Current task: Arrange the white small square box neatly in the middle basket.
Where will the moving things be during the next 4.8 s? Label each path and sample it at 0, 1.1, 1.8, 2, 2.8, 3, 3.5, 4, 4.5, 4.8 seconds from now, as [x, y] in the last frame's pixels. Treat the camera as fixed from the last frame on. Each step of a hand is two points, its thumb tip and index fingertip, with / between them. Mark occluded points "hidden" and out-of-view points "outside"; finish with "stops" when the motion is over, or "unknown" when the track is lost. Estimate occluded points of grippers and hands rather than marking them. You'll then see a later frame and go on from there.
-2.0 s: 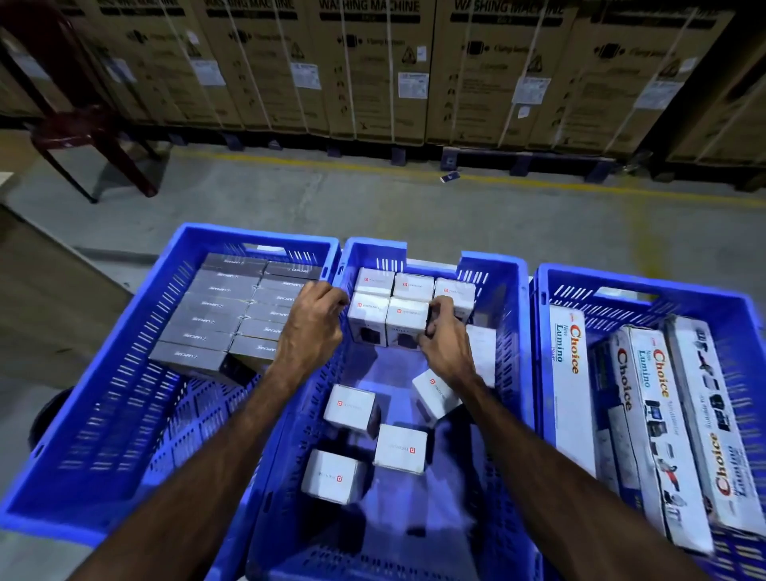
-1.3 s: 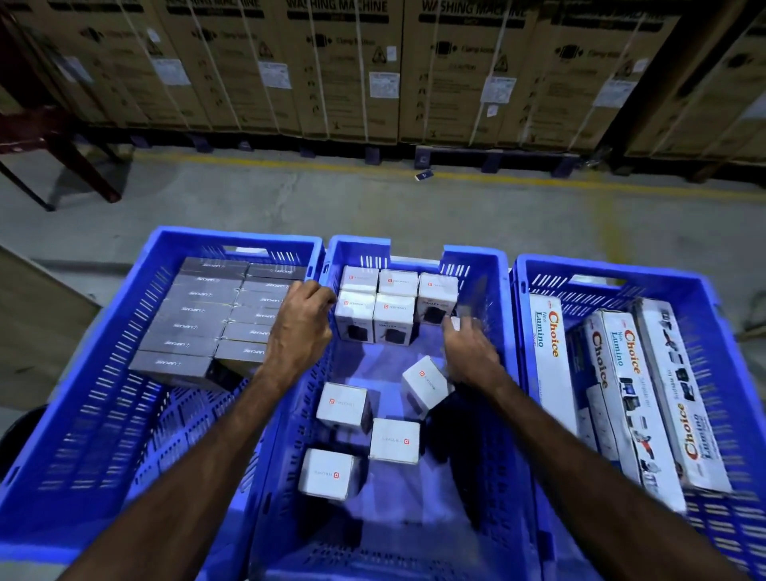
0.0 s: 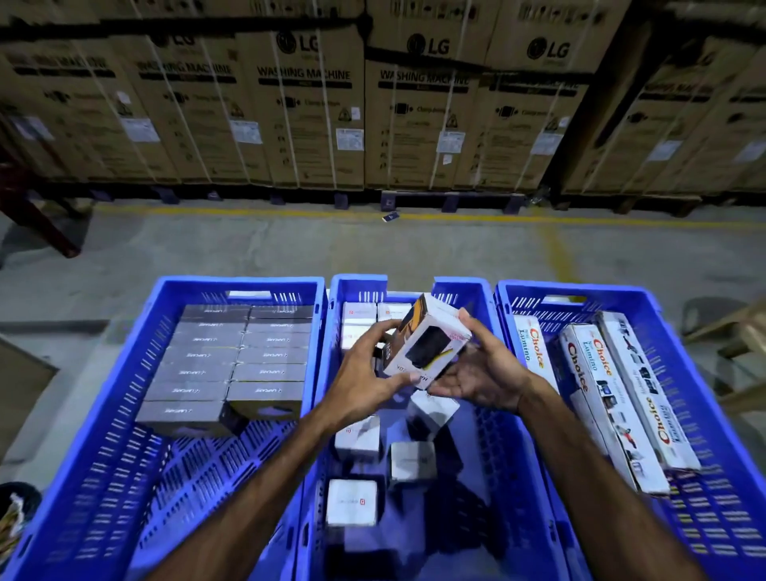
small white square box: [427, 340] [389, 363] [442, 336] [432, 340] [431, 342] [430, 343] [431, 343] [421, 344] stops
small white square box: [432, 411] [432, 411] [432, 411] [432, 411] [432, 411] [432, 411] [432, 411] [432, 411] [407, 387] [373, 369]
left hand: [417, 378]/[403, 324] [384, 363]/[383, 327] [377, 347]/[370, 330] [370, 355]/[368, 342] [372, 363]/[368, 363] [372, 362]/[368, 361] [370, 364]/[367, 363] [368, 360]/[365, 363] [340, 352]/[347, 349] [316, 375]/[323, 372]
right hand: [458, 313]/[419, 342] [387, 386]/[397, 343] [452, 347]/[462, 326] [449, 347]/[455, 332] [425, 336]/[448, 326] [419, 337]/[438, 331] [422, 339]/[432, 334] [435, 363]/[453, 356] [423, 397]/[425, 378] [392, 381]/[392, 350]

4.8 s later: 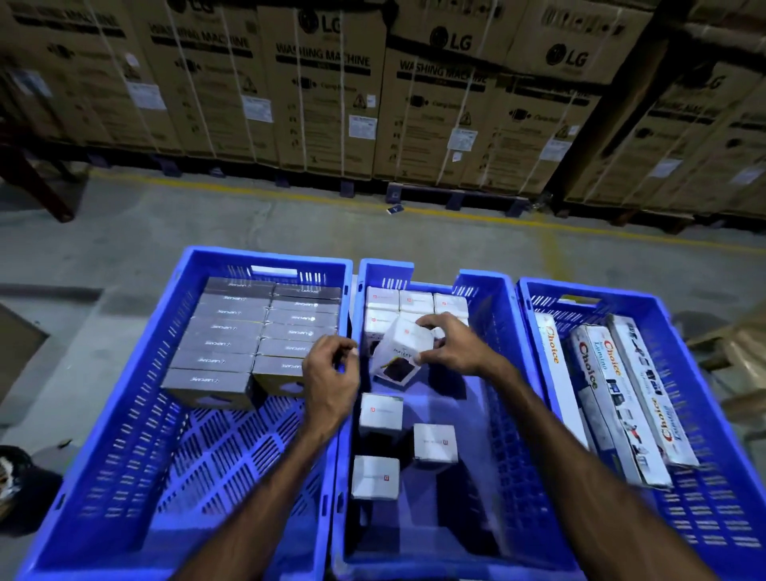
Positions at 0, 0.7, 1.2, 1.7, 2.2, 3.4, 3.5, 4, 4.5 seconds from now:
small white square box: [402, 352] [380, 352] stops
small white square box: [381, 414] [381, 414] [381, 415] [405, 386] [422, 356] stops
left hand: [349, 353]/[357, 351] [351, 361]/[361, 358] [351, 362]/[360, 359] [352, 362]/[361, 358] [353, 363]/[361, 358] [352, 364]/[361, 360] [352, 364]/[361, 360] [353, 362]/[361, 359] [361, 369]/[369, 365]
right hand: [420, 365]/[419, 335] [393, 369]/[398, 357] [387, 433]/[387, 388] [429, 379]/[424, 363] [435, 377]/[431, 343] [406, 375]/[413, 385] [399, 386]/[405, 392] [389, 400]/[383, 381] [444, 461]/[430, 406]

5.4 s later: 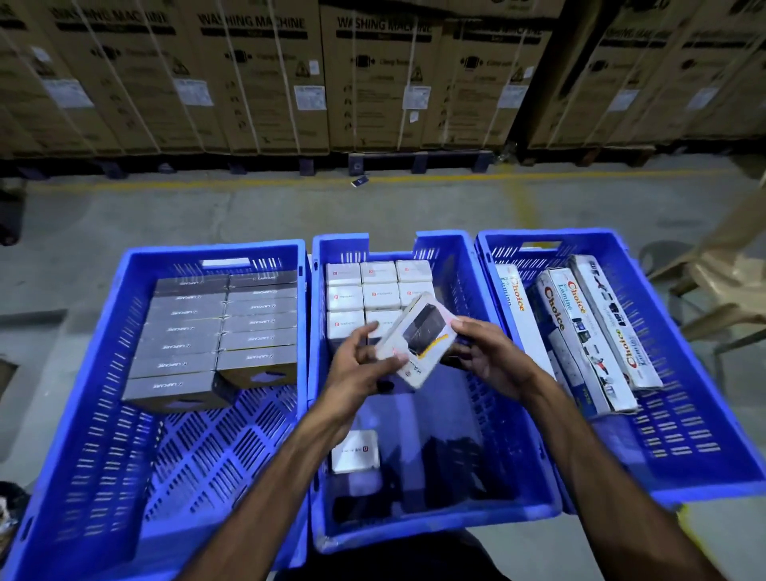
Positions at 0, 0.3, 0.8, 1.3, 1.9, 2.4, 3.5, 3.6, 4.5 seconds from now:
small white square box: [416, 340] [408, 320] [422, 369] [443, 340] [422, 324] stops
small white square box: [356, 452] [356, 452] [356, 452] [356, 452] [356, 452] [356, 452] [356, 452] [356, 452] [372, 391]
left hand: [405, 360]/[382, 327] [400, 325]/[369, 305] [422, 329]/[422, 320] [401, 316]/[393, 306] [358, 333]/[356, 327] [357, 336]/[355, 330] [355, 336]/[355, 330] [354, 337]/[354, 331] [339, 364]/[337, 356]
right hand: [450, 324]/[431, 327] [436, 344]/[418, 338] [427, 333]/[423, 311] [455, 350]/[459, 324] [436, 335]/[433, 311] [431, 340]/[439, 335] [401, 373]/[399, 369] [407, 375]/[407, 374] [395, 368]/[389, 368]

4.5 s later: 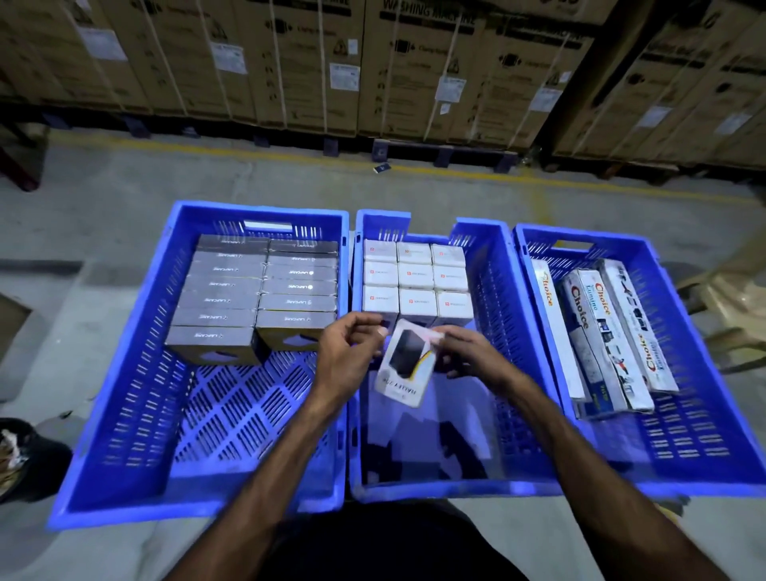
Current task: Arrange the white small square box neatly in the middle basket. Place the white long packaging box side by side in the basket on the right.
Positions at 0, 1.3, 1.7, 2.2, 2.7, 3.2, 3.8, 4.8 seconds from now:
small white square box: [408, 362] [415, 314] [387, 327] [379, 331] stops
left hand: [382, 332]/[381, 324] [410, 336]/[409, 264] [366, 334]/[360, 319] [367, 342]/[363, 334] [362, 349]/[363, 337] [361, 358]/[362, 347] [446, 397]/[447, 387] [613, 392]/[619, 390]
right hand: [433, 342]/[426, 341] [431, 338]/[433, 300] [406, 344]/[405, 309] [395, 346]/[410, 344] [381, 335]/[405, 354] [383, 328]/[368, 355] [473, 372]/[464, 382] [619, 409]/[651, 386]

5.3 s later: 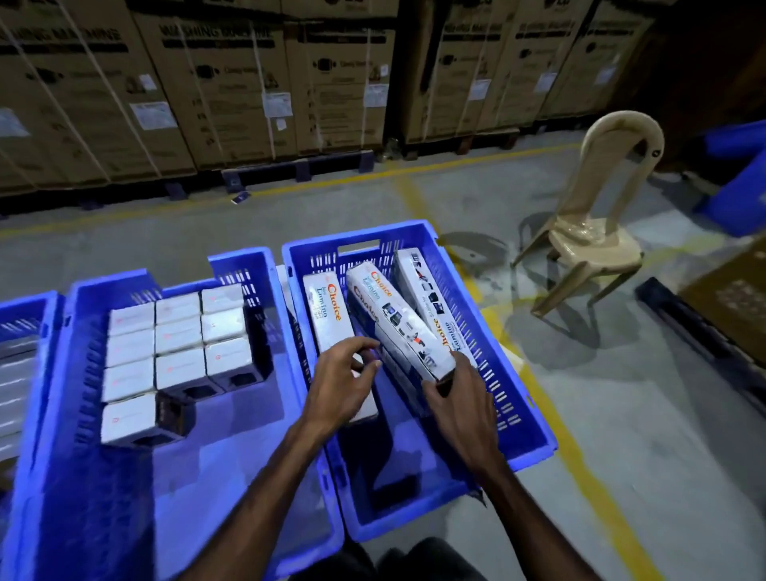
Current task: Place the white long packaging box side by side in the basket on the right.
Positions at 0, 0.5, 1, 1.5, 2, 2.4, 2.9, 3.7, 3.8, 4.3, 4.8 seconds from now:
long white Choice box: [401, 323] [397, 295] [401, 266] [413, 284] [428, 286] [428, 295] [428, 302] [431, 309] [428, 328] stops
long white Choice box: [336, 338] [336, 338] [336, 338] [336, 338] [336, 338] [336, 338] [336, 338] [336, 338] [336, 338] [341, 340] [358, 322]
left hand: [377, 363]/[380, 349] [341, 296]/[342, 230] [378, 330]/[339, 301] [418, 343]/[378, 341] [432, 340]/[407, 344] [447, 347]/[413, 342] [456, 353]/[414, 338] [452, 346]/[408, 332] [444, 349]/[393, 336] [387, 375]/[343, 346] [373, 345]/[332, 317]
right hand: [427, 383]/[448, 360] [465, 349]/[471, 314] [453, 250]/[456, 191] [448, 276]/[445, 240] [450, 295]/[450, 261] [455, 293]/[452, 264] [458, 293]/[453, 264] [457, 291]/[454, 263] [457, 291]/[455, 263] [465, 323]/[464, 292] [458, 348]/[449, 327]

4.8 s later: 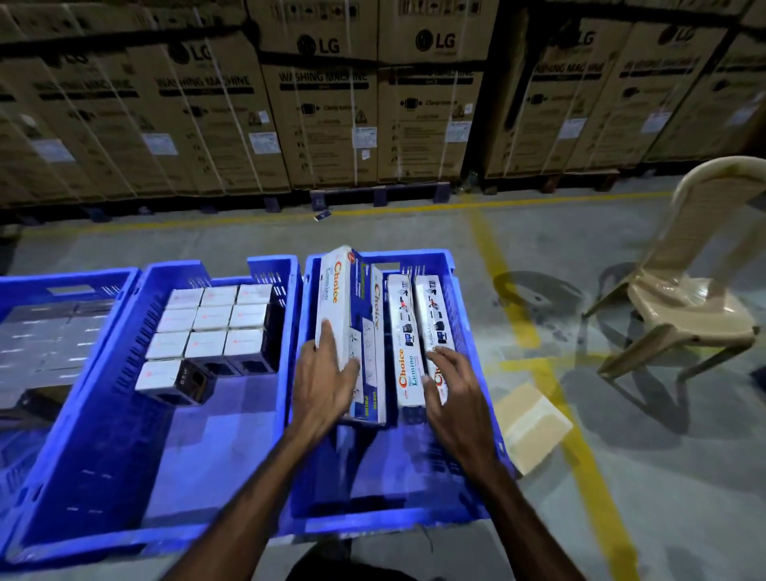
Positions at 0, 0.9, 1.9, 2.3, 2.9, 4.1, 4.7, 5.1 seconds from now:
long white Choice box: [348, 333] [334, 324] [290, 325] [298, 321] [295, 304] [330, 334] [378, 340] [383, 340]
left hand: [352, 357]/[324, 324] [318, 358]/[351, 357] [301, 365]/[306, 327] [276, 373]/[243, 329] [285, 398]/[248, 380] [352, 404]/[311, 364] [401, 411]/[366, 379] [404, 416]/[375, 375]
right hand: [430, 376]/[428, 354] [378, 341]/[385, 306] [362, 362]/[364, 300] [379, 317]/[359, 266] [353, 286]/[364, 230] [341, 320]/[352, 297] [440, 341]/[444, 313] [445, 338]/[443, 313]

